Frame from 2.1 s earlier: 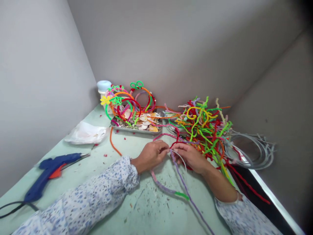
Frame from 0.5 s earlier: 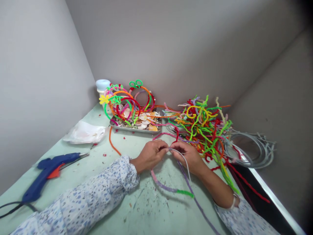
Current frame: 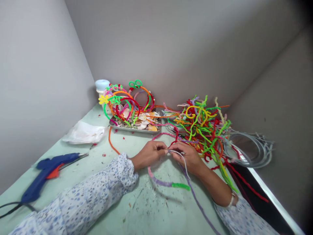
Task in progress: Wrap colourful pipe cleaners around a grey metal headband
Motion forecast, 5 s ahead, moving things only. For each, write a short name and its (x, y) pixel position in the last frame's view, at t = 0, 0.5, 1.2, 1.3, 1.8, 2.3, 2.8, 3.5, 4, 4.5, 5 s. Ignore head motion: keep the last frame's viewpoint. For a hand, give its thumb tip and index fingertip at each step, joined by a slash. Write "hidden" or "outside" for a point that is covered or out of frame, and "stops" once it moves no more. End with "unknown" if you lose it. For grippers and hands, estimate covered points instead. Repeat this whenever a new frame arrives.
grey metal headband partly wrapped in green, lilac and pink: (150, 172) (145, 166) (145, 160) (144, 160) (149, 166) (151, 172) (150, 171) (146, 168) (143, 165) (150, 168) (150, 167)
long lilac pipe cleaner: (193, 193) (196, 197) (201, 199) (202, 201) (189, 144) (195, 156) (195, 152) (195, 151) (197, 158) (201, 162) (201, 161)
left hand: (169, 152)/(168, 155) (169, 156)/(167, 158) (165, 165)/(165, 165) (166, 164)/(165, 164) (167, 144)/(164, 145) (167, 148)/(167, 150) (167, 150)/(168, 152) (169, 155)/(165, 156) (167, 159)/(164, 159) (168, 151)/(166, 151) (167, 149)/(165, 152)
right hand: (171, 152)/(168, 151) (172, 156)/(166, 154) (173, 161)/(164, 163) (172, 161)/(164, 163) (177, 148)/(174, 148) (168, 148)/(169, 147) (169, 150)/(169, 150) (169, 155)/(166, 153) (169, 158)/(166, 158) (169, 152)/(167, 149) (170, 150)/(167, 150)

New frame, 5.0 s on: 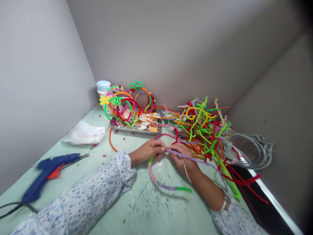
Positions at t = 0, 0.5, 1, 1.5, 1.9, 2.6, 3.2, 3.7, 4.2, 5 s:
long lilac pipe cleaner: (201, 162) (199, 162) (196, 153) (202, 161) (222, 162) (218, 170) (212, 178) (204, 189) (202, 194) (206, 194)
left hand: (167, 150)/(165, 152) (166, 151)/(165, 155) (165, 145)/(165, 148) (161, 140)/(162, 142) (167, 145)/(167, 149) (169, 151)/(168, 155) stops
right hand: (170, 151)/(167, 150) (169, 153)/(165, 153) (174, 147)/(172, 139) (187, 141)/(181, 141) (171, 147)/(170, 144) (171, 152)/(169, 153) (171, 149)/(168, 150) (170, 147)/(169, 149) (168, 148)/(170, 150) (169, 151)/(169, 151)

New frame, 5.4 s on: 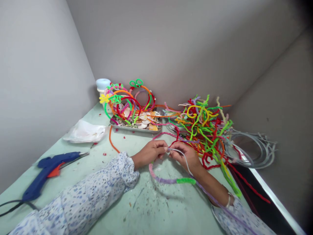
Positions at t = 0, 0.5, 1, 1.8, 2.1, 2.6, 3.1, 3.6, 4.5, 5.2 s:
grey metal headband partly wrapped in green, lilac and pink: (151, 168) (146, 165) (148, 168) (154, 170) (153, 171) (154, 172) stops

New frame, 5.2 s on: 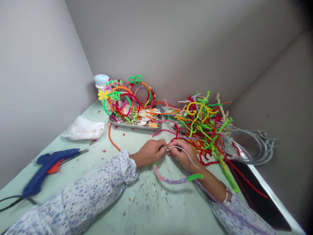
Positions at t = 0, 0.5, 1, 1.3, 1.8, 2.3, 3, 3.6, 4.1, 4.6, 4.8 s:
grey metal headband partly wrapped in green, lilac and pink: (156, 170) (155, 169) (155, 167) (154, 165) (152, 162) (147, 154) (138, 147) (157, 166) (157, 167) (154, 169) (153, 168)
long lilac pipe cleaner: (209, 193) (209, 194) (209, 194) (209, 193) (210, 192) (209, 195) (185, 127) (193, 126) (192, 124) stops
left hand: (166, 149)/(167, 152) (167, 148)/(167, 152) (168, 146)/(167, 152) (167, 145)/(166, 151) (167, 147)/(165, 151) (168, 149)/(167, 154) (161, 129)/(161, 132) (168, 139)/(168, 144) (169, 143)/(168, 148) stops
right hand: (169, 147)/(169, 148) (169, 147)/(168, 147) (170, 146)/(169, 147) (169, 148)/(168, 145) (170, 149)/(168, 147) (171, 150)/(168, 151) (184, 135)/(180, 136) (171, 143)/(171, 143) (171, 144)/(171, 144) stops

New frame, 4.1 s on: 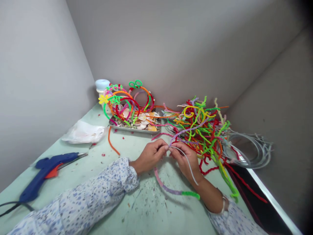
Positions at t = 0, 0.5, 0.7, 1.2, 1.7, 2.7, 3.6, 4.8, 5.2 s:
grey metal headband partly wrapped in green, lilac and pink: (156, 172) (153, 174) (152, 173) (151, 173) (152, 172) (148, 170) (147, 165) (150, 168) (154, 170)
long lilac pipe cleaner: (191, 129) (191, 127) (191, 127) (191, 126) (190, 126) (191, 128) (231, 148) (182, 194) (192, 190)
left hand: (168, 147)/(168, 153) (168, 148)/(167, 154) (168, 149)/(166, 155) (169, 150)/(166, 155) (168, 150)/(165, 155) (169, 151)/(166, 156) (169, 154)/(166, 157) (169, 151)/(165, 155) (167, 149)/(165, 154)
right hand: (170, 149)/(170, 149) (171, 150)/(170, 150) (171, 150)/(171, 150) (171, 152)/(170, 151) (171, 151)/(170, 150) (170, 153)/(170, 152) (171, 155)/(168, 154) (171, 152)/(170, 151) (170, 149)/(171, 153)

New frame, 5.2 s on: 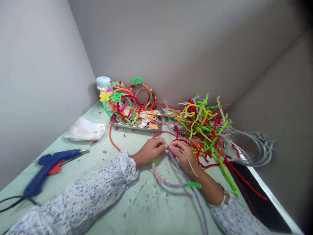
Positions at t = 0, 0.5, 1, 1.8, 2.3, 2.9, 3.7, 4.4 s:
grey metal headband partly wrapped in green, lilac and pink: (154, 167) (154, 168) (153, 168) (152, 167) (151, 168) (151, 166) (148, 162) (147, 158)
long lilac pipe cleaner: (192, 187) (189, 190) (188, 190) (189, 191) (189, 192) (188, 192) (187, 194) (187, 195)
right hand: (171, 146)/(171, 150) (169, 148)/(170, 150) (169, 149)/(169, 150) (170, 151)/(170, 150) stops

